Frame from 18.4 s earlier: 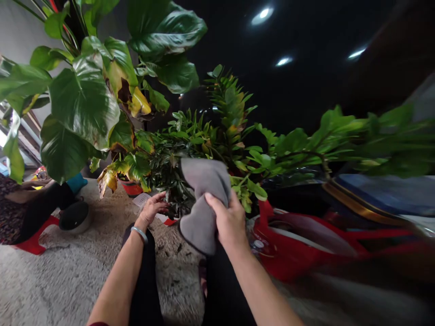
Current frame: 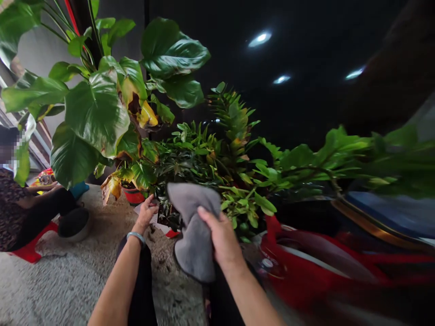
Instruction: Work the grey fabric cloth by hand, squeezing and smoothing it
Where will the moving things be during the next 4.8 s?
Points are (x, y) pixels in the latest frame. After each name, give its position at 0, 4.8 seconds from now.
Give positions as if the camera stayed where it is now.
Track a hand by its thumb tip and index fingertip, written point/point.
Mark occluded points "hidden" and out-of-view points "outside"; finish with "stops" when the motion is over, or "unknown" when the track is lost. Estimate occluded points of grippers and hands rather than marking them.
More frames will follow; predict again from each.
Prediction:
grey fabric cloth: (196, 226) (167, 222)
right hand: (195, 209)/(194, 206) (163, 202)/(163, 205)

